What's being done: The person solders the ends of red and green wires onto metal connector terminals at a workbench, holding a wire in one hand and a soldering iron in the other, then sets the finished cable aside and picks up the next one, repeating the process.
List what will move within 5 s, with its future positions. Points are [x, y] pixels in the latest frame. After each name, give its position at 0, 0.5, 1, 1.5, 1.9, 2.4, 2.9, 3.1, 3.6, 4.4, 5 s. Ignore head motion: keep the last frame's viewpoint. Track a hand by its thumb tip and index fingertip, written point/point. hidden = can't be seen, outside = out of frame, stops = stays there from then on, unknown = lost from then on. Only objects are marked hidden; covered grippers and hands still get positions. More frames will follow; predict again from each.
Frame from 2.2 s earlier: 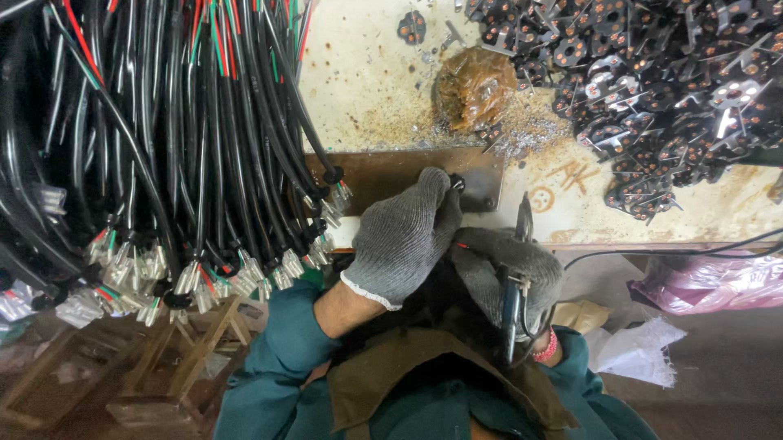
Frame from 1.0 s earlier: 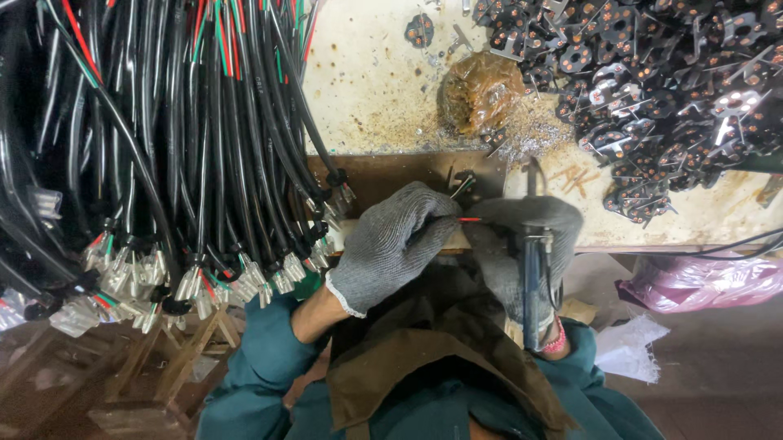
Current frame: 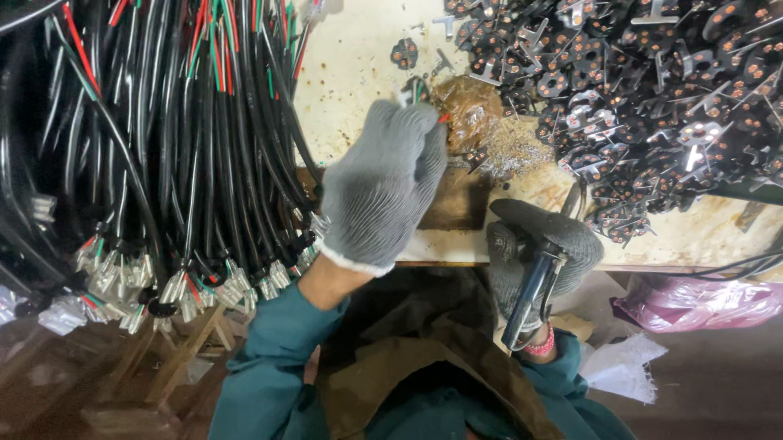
soldering iron: [547, 262] [501, 256] [499, 260] [501, 256] [524, 287] [483, 294] [492, 290] [489, 287] [492, 281] [539, 249] [524, 264]
black cable with red and green wires: [433, 120] [439, 233] [452, 228] [450, 211] [448, 208] [452, 210] [453, 212] [449, 211] [441, 208] [428, 204] [429, 206]
round black connector with metal terminals: [415, 90] [448, 208] [451, 202] [457, 206] [456, 202] [456, 205] [456, 205] [454, 205] [454, 202] [432, 199] [433, 199]
left hand: [442, 135]/[432, 121] [438, 243]/[432, 230] [443, 237]/[445, 219] [444, 221]/[441, 205] [443, 225]/[442, 207] [450, 232]/[446, 210] [451, 241]/[448, 219] [449, 243]/[449, 222] [449, 245]/[449, 220] [426, 219]/[420, 211] [427, 213]/[421, 209]
right hand: [495, 226]/[505, 209] [458, 227]/[468, 203] [456, 240]/[473, 198] [462, 224]/[468, 191] [481, 245]/[496, 223] [463, 284]/[473, 274] [467, 278]/[482, 259] [468, 275]/[483, 259] [461, 267]/[488, 254] [496, 202]/[513, 197] [482, 226]/[496, 213]

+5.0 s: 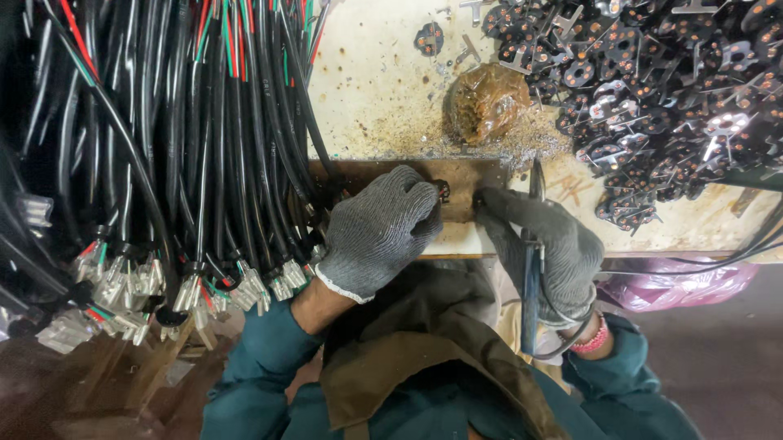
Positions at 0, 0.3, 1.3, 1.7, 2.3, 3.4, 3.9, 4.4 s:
soldering iron: [532, 254] [484, 275] [560, 274] [541, 254] [546, 230] [629, 273] [515, 262] [527, 249]
black cable with red and green wires: [437, 198] [438, 199] [439, 206] [420, 235] hidden hidden hidden hidden
black cable with red and green wires: hidden hidden hidden hidden hidden [490, 251] [435, 223] [444, 228]
round black connector with metal terminals: [440, 191] [442, 192] [444, 200] [437, 212] hidden hidden hidden hidden
round black connector with metal terminals: [481, 198] [485, 209] [472, 183] stops
left hand: [434, 205]/[429, 201] [432, 211]/[430, 206] [437, 219]/[432, 212] [406, 258]/[402, 236] [435, 205]/[402, 167] [438, 261]/[445, 244] [430, 234]/[430, 224] [439, 243]/[440, 227]
right hand: [488, 217]/[505, 204] [482, 251]/[480, 246] [496, 224]/[527, 205] [481, 211]/[499, 226] [512, 203]/[542, 197] [544, 237]/[565, 220] [481, 238]/[490, 223] [468, 233]/[473, 220]

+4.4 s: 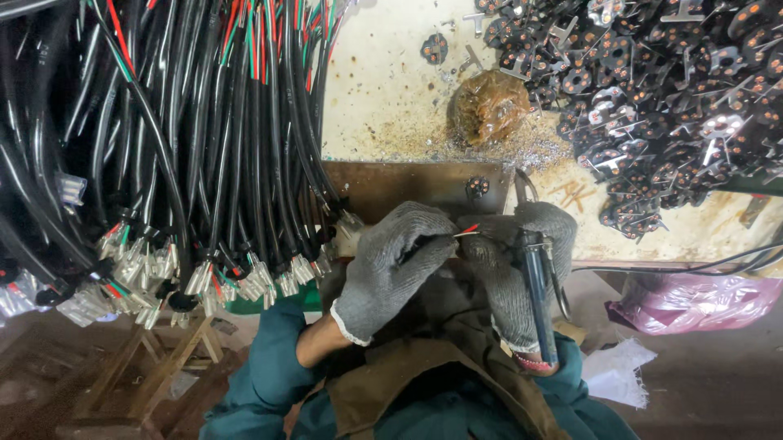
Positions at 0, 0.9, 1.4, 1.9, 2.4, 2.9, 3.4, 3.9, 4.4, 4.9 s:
soldering iron: [533, 259] [544, 263] [517, 244] [471, 255] [477, 264] [534, 298] [503, 287] [508, 282] [505, 289] [500, 283]
black cable with red and green wires: [450, 236] [451, 248] [446, 143] [383, 212] [401, 214] [442, 217] [443, 221] [452, 221] stops
round black connector with metal terminals: [477, 187] [477, 187] [476, 187] [425, 207] [431, 207] [461, 200] stops
left hand: [445, 249]/[446, 233] [453, 260]/[453, 249] [460, 144]/[444, 142] [388, 218]/[379, 212] [404, 222]/[397, 216] [453, 225]/[449, 213] [453, 226]/[448, 209] [457, 230]/[453, 216] stops
right hand: [475, 243]/[479, 230] [472, 254]/[496, 233] [473, 207]/[509, 198] [430, 238]/[457, 216] [436, 222]/[454, 201] [511, 260]/[512, 251] [479, 267]/[488, 253] [478, 267]/[491, 251] [477, 271]/[483, 256] [473, 264]/[486, 252]

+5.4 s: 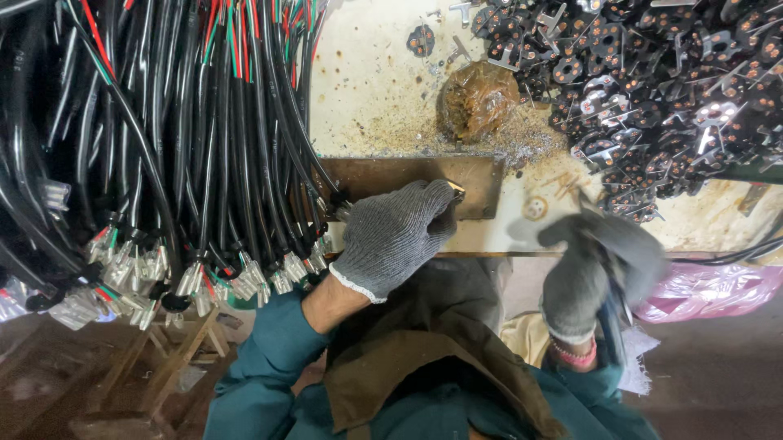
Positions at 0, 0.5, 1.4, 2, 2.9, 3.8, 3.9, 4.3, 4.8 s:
soldering iron: [604, 269] [514, 263] [513, 266] [536, 253] [540, 248] [509, 247] [511, 247] [515, 237] [506, 243]
black cable with red and green wires: [443, 208] [442, 210] [435, 228] [452, 233] [442, 109] [456, 210] [454, 215] [451, 208] [460, 199]
round black connector with metal terminals: [454, 192] [453, 191] [443, 191] [446, 189] [407, 78] [458, 188] [458, 189] [459, 189] [468, 199]
left hand: [449, 214]/[450, 201] [447, 216]/[446, 200] [443, 244]/[438, 217] [448, 243]/[449, 227] [445, 123]/[434, 117] [440, 220]/[457, 191] [428, 221]/[450, 188] [427, 217]/[447, 191] [456, 205]/[453, 191]
right hand: [554, 233]/[568, 225] [476, 260]/[483, 240] [467, 236]/[469, 229] [477, 245]/[505, 222] [497, 207]/[514, 203] [462, 224]/[488, 203] [464, 217]/[490, 202] [471, 203]/[491, 185] [458, 218]/[473, 175]

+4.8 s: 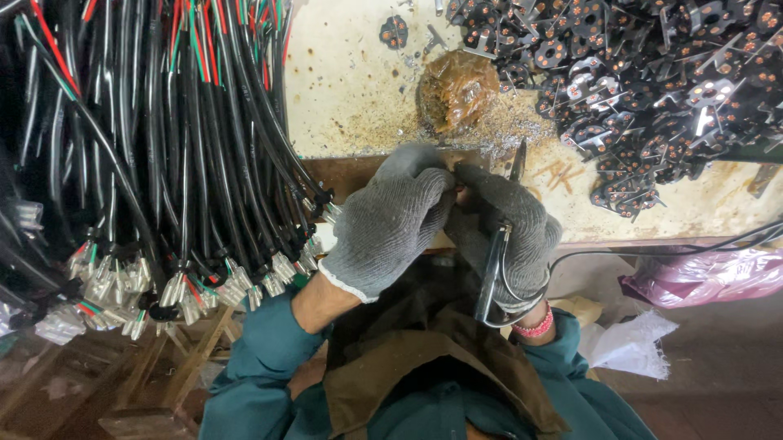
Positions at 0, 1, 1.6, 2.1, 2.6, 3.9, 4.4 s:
soldering iron: [502, 236] [513, 267] [504, 272] [500, 277] [508, 279] [568, 250] [539, 224]
black cable with red and green wires: [453, 193] [454, 188] hidden hidden hidden [420, 199] [426, 192]
round black connector with metal terminals: [461, 192] [458, 183] [461, 188] [462, 188] [462, 190] [430, 183] [433, 181]
left hand: [448, 199]/[444, 185] [453, 196]/[447, 186] [458, 219]/[453, 186] [456, 223]/[454, 189] [456, 225]/[455, 191] [427, 205]/[427, 183] [432, 200]/[426, 186]
right hand: [452, 212]/[464, 168] [489, 247]/[495, 233] [474, 248]/[486, 235] [471, 263]/[484, 239] [475, 259]/[486, 245] [532, 183]/[549, 164] [503, 189]/[527, 175]

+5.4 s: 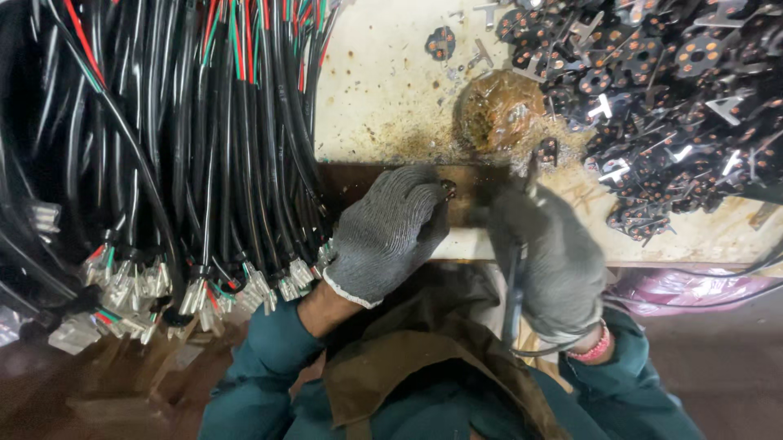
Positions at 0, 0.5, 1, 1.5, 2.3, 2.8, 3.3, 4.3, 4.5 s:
soldering iron: [520, 251] [537, 256] [548, 269] [569, 255] [558, 246] [613, 304] [561, 311] [544, 263] [546, 269]
black cable with red and green wires: [440, 198] [437, 196] [454, 213] [439, 268] hidden hidden hidden hidden hidden
black cable with red and green wires: hidden hidden hidden hidden hidden [509, 263] [447, 225] [456, 245] [461, 249]
round black connector with metal terminals: [447, 188] [444, 186] [461, 207] hidden hidden hidden hidden hidden hidden
left hand: [441, 214]/[439, 192] [435, 216]/[438, 188] [453, 232]/[453, 211] [426, 284]/[426, 248] [282, 153]/[247, 113] [476, 276]/[490, 257] [446, 238]/[441, 227] [457, 258]/[459, 248] [457, 262]/[459, 250]
right hand: [491, 217]/[509, 202] [487, 210]/[508, 194] [511, 234]/[515, 239] [528, 217]/[559, 209] [540, 218]/[567, 211] [571, 253]/[581, 237] [541, 247]/[552, 238] [473, 256]/[492, 235] [476, 254]/[492, 236]

